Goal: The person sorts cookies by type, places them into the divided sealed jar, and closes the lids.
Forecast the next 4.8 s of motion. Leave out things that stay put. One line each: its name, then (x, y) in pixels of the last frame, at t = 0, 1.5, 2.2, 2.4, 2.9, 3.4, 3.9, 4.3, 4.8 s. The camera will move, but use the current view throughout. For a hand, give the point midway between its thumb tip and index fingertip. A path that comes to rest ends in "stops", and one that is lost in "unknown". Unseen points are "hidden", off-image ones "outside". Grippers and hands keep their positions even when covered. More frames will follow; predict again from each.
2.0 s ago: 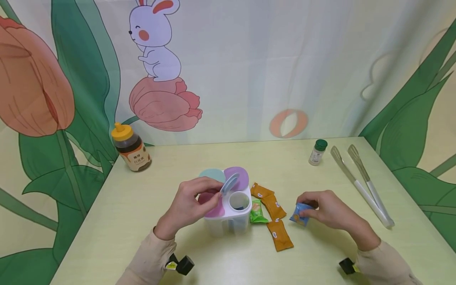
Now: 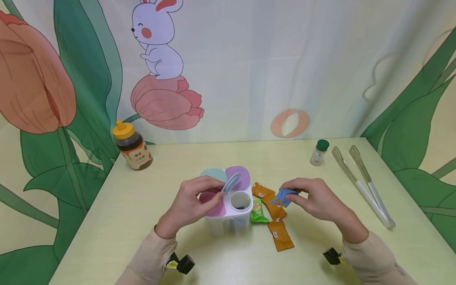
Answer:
blue cookie packet: (284, 197) (266, 184) (257, 184) (255, 186) (249, 188) (244, 190) (242, 194) (241, 200) hidden
right hand: (279, 191) (261, 179) (254, 180) (252, 181) (248, 181) (245, 183) (242, 187) stops

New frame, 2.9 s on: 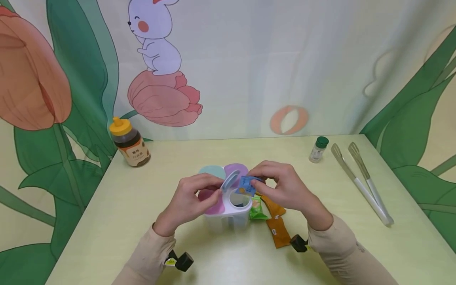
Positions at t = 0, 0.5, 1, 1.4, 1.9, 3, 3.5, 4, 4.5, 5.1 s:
blue cookie packet: (248, 185) (243, 188) (241, 192) (240, 197) hidden hidden hidden hidden hidden hidden
left hand: (224, 186) (225, 185) (224, 186) (224, 186) (225, 186) (230, 191) (233, 196) (234, 199) (237, 201) (244, 203)
right hand: (247, 179) (244, 181) (241, 184) (242, 184) (243, 186) (248, 191) (245, 198) (241, 200) (241, 202) (242, 204)

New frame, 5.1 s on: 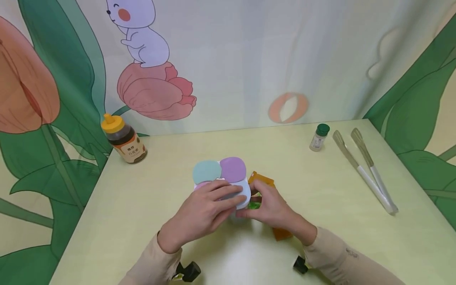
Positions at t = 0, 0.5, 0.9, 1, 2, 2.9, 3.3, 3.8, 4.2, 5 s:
divided jar with four pastel flip lids: (222, 192) (222, 191) (222, 192) (222, 192) (222, 192) (221, 191) (222, 190) (223, 187) (224, 185) (227, 178)
left hand: (240, 200) (239, 201) (239, 201) (239, 202) (194, 174) (207, 183) (208, 182) (208, 183) (209, 186) (213, 190)
right hand: (240, 199) (240, 200) (240, 199) (239, 199) (237, 198) (233, 198) (236, 196) (240, 192) (241, 185) (245, 169)

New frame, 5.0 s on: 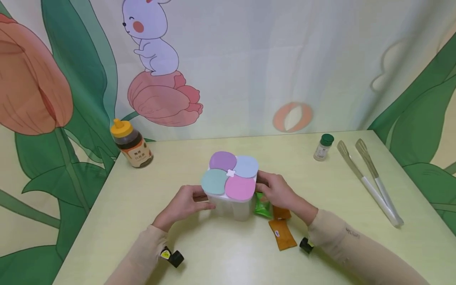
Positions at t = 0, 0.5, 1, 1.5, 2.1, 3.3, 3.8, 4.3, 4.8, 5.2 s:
left hand: (217, 196) (219, 197) (219, 198) (214, 190) (214, 182) (245, 185) (242, 187) (243, 182) (240, 178) (236, 176)
right hand: (249, 176) (248, 172) (247, 172) (248, 172) (252, 177) (247, 190) stops

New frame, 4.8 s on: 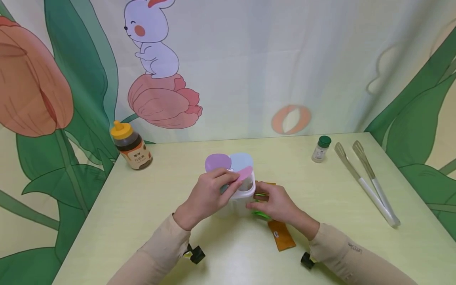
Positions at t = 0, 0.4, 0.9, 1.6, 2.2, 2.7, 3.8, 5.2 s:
left hand: (240, 179) (236, 177) (233, 175) (229, 173) stops
right hand: (245, 191) (246, 193) (253, 188) (257, 182) (256, 180) (257, 180) (256, 182) (264, 179)

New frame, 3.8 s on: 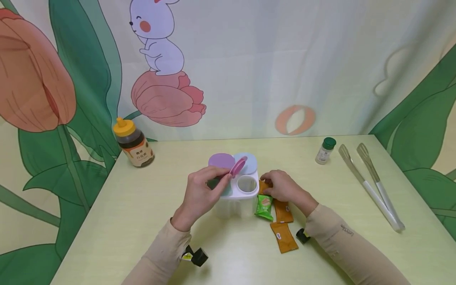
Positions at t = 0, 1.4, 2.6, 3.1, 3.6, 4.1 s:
orange cookie packet: (266, 188) (268, 186) (273, 175) (273, 172) (271, 171) (266, 170)
right hand: (259, 182) (267, 179) (272, 169) (273, 165) (271, 164) (268, 163)

